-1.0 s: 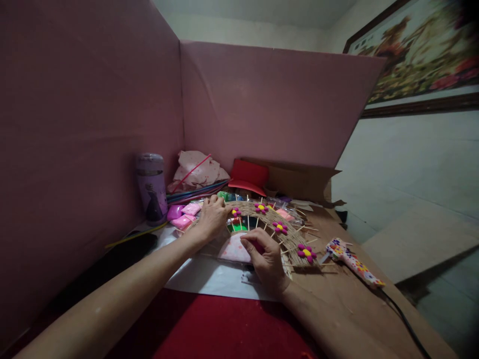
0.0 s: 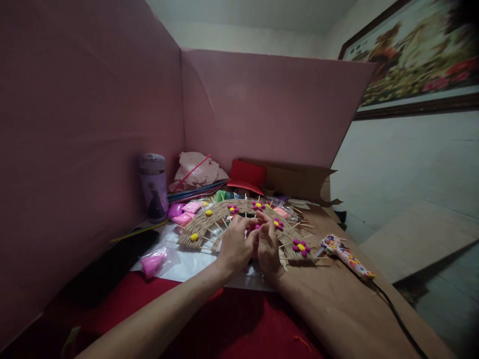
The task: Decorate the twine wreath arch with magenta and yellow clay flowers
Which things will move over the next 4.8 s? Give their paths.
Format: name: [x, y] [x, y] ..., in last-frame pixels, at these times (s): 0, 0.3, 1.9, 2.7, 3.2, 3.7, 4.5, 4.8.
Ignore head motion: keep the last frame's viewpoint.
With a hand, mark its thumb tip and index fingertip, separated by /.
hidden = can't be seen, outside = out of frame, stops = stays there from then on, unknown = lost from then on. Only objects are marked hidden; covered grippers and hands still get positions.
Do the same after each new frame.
lump of magenta clay: [257, 227] [253, 231] stops
left hand: [257, 228]/[259, 226] [252, 232]/[251, 236] [243, 233]/[247, 236] [245, 232]/[246, 235] [243, 224]/[238, 234] [248, 231]/[244, 234] [244, 228]/[238, 225] [246, 228]/[243, 228]
right hand: [265, 224]/[258, 212] [258, 229]/[250, 216] [253, 224]/[248, 222] [251, 224]/[246, 223] [254, 223]/[248, 223] [252, 225]/[246, 227] [259, 221]/[251, 224] [255, 223]/[249, 225]

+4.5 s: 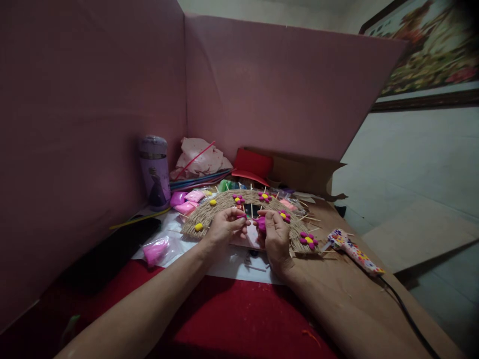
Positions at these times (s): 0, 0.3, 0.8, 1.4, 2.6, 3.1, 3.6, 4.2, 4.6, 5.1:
left hand: [252, 219]/[244, 215] [254, 219]/[250, 219] [253, 219]/[247, 216] [249, 210]/[243, 220] [246, 208]/[244, 214] [250, 215]/[248, 218] [250, 211]/[246, 224] [251, 214]/[247, 224] stops
right hand: [268, 212]/[258, 215] [264, 214]/[255, 216] [251, 221]/[249, 221] [250, 219]/[255, 223] [256, 218]/[255, 220] [251, 227]/[242, 221] [250, 223]/[247, 222] stops

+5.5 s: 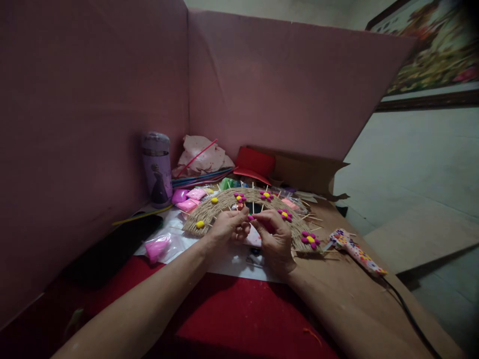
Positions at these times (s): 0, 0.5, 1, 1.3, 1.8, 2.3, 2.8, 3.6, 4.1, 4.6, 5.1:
small magenta clay petal: [250, 217] [250, 217] [251, 217] [251, 218] [252, 217] [250, 217] [252, 217] [251, 217] [252, 217] [231, 196] hidden
left hand: [252, 209]/[247, 225] [253, 211]/[249, 225] [252, 209]/[246, 223] [253, 211]/[248, 222] [255, 213]/[248, 224] [252, 208]/[248, 224] [253, 211]/[247, 222] [252, 209]/[246, 223] [255, 215]/[249, 222] [235, 196]/[234, 199] [234, 197]/[232, 197]

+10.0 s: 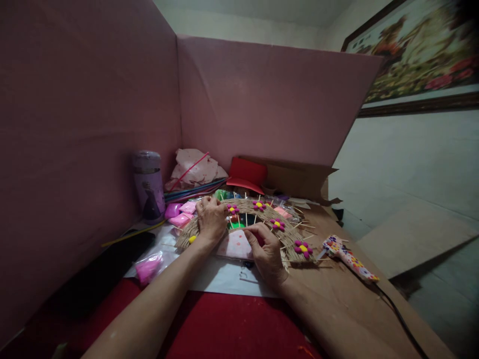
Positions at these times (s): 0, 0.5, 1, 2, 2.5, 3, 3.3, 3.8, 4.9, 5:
lump of magenta clay: hidden [257, 233] [250, 243] [253, 234] [251, 233] [247, 233] [248, 233] [248, 235] [254, 240] [255, 239]
left hand: [230, 209]/[229, 213] [248, 223]/[249, 225] [245, 235]/[249, 235] [245, 236]/[248, 234] [244, 233]/[244, 236] [247, 233]/[248, 223] [247, 235]/[250, 233] [245, 227]/[240, 233] [245, 230]/[240, 228] [242, 227]/[238, 225]
right hand: [247, 232]/[242, 234] [249, 232]/[256, 212] [245, 242]/[242, 221] [248, 232]/[247, 222] [249, 232]/[244, 224] [252, 228]/[248, 222] [250, 230]/[246, 224] [252, 228]/[248, 223] [242, 236]/[240, 237] [244, 234]/[243, 236]

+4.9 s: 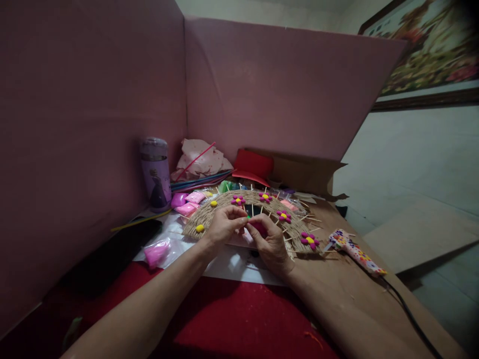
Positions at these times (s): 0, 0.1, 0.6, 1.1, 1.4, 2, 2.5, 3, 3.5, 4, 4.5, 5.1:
twine wreath arch with clay flowers: [252, 197] [252, 197] [252, 197] [252, 197] [252, 197] [252, 197] [252, 197] [252, 197] [252, 199] [267, 203] [270, 212] [268, 215]
left hand: [253, 219]/[247, 217] [250, 216]/[245, 215] [251, 219]/[249, 215] [249, 215]/[244, 213] [247, 212]/[244, 212] [253, 219]/[245, 216] [251, 215]/[245, 216] [247, 210]/[242, 216] [242, 219]/[241, 223] [250, 217]/[249, 221] [255, 224]/[258, 227] [259, 231]/[262, 234]
right hand: [249, 225]/[247, 226] [251, 223]/[250, 225] [255, 220]/[254, 222] [255, 220]/[256, 224] [255, 220]/[258, 227] [256, 220]/[254, 226] [261, 217]/[256, 226] [261, 217]/[256, 226] [251, 223]/[248, 222] [257, 220]/[262, 225] [242, 187]/[240, 188] [233, 187]/[229, 188]

